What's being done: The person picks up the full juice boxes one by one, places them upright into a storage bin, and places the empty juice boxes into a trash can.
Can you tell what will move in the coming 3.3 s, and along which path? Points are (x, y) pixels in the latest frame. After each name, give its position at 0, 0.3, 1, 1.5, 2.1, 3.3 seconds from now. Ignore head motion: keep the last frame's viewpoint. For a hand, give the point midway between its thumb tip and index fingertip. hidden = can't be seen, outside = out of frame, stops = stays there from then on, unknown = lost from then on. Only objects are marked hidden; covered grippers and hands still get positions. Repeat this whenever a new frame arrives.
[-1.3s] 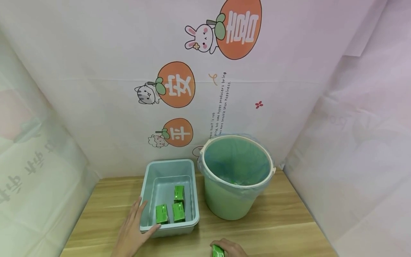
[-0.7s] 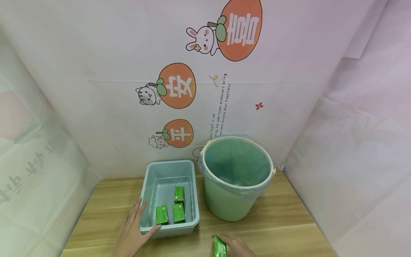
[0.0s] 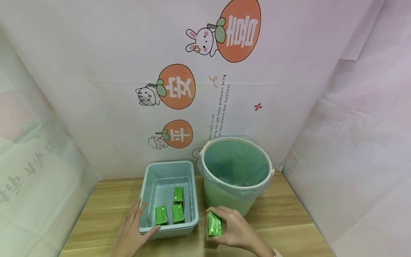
green juice box: (214, 227) (205, 215) (183, 196) (169, 186) (161, 181) (157, 192)
right hand: (210, 225) (201, 213) (180, 194) (166, 185) (158, 180) (158, 191)

